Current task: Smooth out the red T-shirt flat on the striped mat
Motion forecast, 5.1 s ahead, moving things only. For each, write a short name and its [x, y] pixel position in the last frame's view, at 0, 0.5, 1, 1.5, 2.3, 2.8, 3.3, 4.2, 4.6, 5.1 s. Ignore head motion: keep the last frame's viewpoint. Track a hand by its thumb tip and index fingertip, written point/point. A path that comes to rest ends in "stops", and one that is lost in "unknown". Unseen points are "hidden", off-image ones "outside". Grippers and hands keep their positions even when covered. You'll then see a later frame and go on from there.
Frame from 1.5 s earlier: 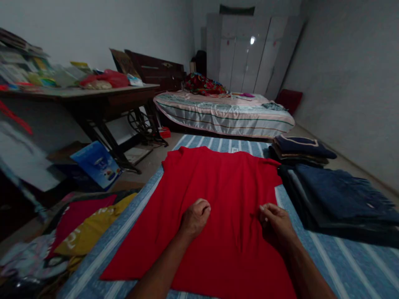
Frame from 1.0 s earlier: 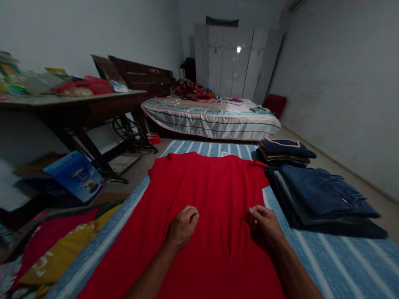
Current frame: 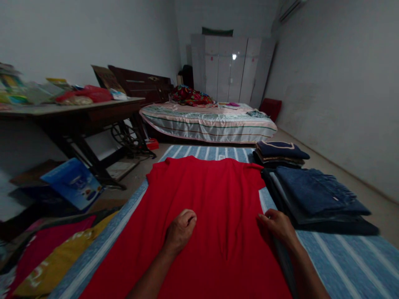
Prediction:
red T-shirt: [203, 214] [203, 215] [203, 216] [204, 215] [203, 214] [203, 212] [200, 213] [201, 217] [199, 206] [197, 204]
left hand: [194, 217]/[197, 221] [194, 217]/[197, 220] [195, 217]/[197, 221] [194, 218]/[197, 223] [195, 219]/[198, 223] [196, 219]/[199, 223] [196, 218]/[198, 223] [219, 214]/[219, 207] [220, 205]/[215, 192] [216, 207]/[215, 194]
right hand: [260, 214]/[264, 221] [261, 222]/[265, 225] [262, 221]/[265, 224] [266, 220]/[266, 226] [266, 239]/[270, 239] [275, 249]/[277, 256] [278, 251]/[278, 255] [276, 255]/[275, 255] unknown

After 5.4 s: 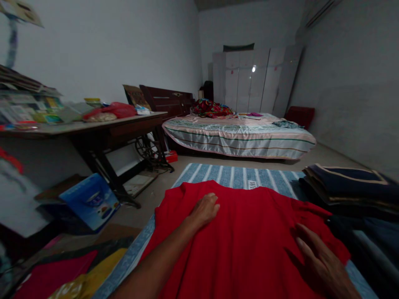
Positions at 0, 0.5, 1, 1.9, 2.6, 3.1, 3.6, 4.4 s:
red T-shirt: [231, 262] [233, 257] [230, 255] [233, 245] [231, 241] [228, 243] stops
left hand: [218, 207]/[218, 203] [198, 185]/[195, 184] [202, 182]/[201, 183] [231, 192]/[230, 187] [292, 217]/[291, 209] [293, 218]/[291, 209] unknown
right hand: [297, 239]/[295, 227] [298, 240]/[295, 229] [294, 240]/[292, 231] [295, 230]/[293, 221] [299, 226]/[293, 223] [316, 232]/[318, 232] [311, 220]/[317, 218] [307, 215]/[309, 203]

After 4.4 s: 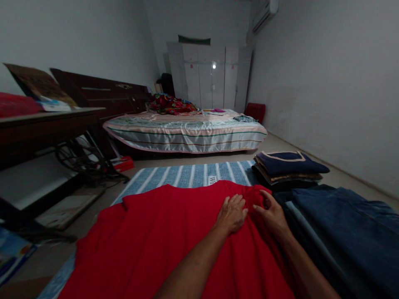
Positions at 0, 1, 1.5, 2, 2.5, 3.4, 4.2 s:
right hand: [256, 204]/[258, 192] [269, 201]/[267, 196] [261, 197]/[265, 193] unknown

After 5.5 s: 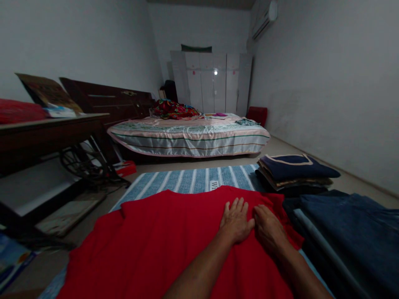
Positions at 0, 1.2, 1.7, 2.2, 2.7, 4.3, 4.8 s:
red T-shirt: [188, 264] [191, 267] [193, 268] [192, 271] [188, 288] outside outside
left hand: [254, 219]/[248, 204] [250, 204]/[240, 192] [247, 202]/[237, 191] [255, 228]/[247, 211] outside/[264, 253] outside/[289, 295] outside/[288, 294]
right hand: [257, 217]/[249, 210] [256, 216]/[257, 205] stops

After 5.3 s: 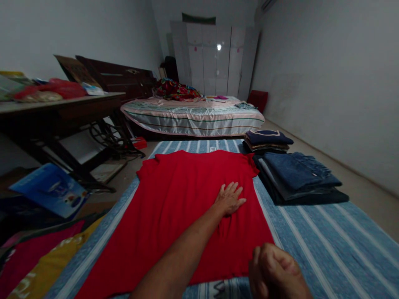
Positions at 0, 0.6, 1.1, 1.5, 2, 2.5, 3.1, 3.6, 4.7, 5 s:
right hand: [267, 257]/[265, 286] [260, 231]/[256, 227] [261, 218]/[261, 222] [264, 217]/[261, 221] [268, 217]/[267, 221] [267, 228]/[266, 235] [268, 230]/[267, 228] stops

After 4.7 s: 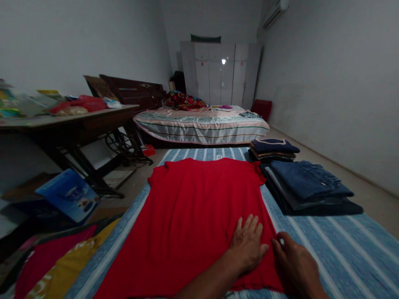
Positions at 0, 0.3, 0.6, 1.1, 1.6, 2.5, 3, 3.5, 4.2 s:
left hand: [271, 245]/[263, 225] [272, 246]/[264, 225] [272, 251]/[267, 231] [280, 262]/[269, 232] [274, 261]/[268, 231] [271, 258]/[266, 231] [262, 249]/[261, 234] [256, 249]/[251, 225] [221, 242]/[216, 221]
right hand: [276, 240]/[276, 239] [276, 240]/[276, 239] [276, 240]/[276, 239] [276, 242]/[275, 241] [276, 241]/[274, 240] [265, 237]/[261, 225] [263, 238]/[260, 228] [259, 240]/[259, 228] [258, 239]/[259, 228]

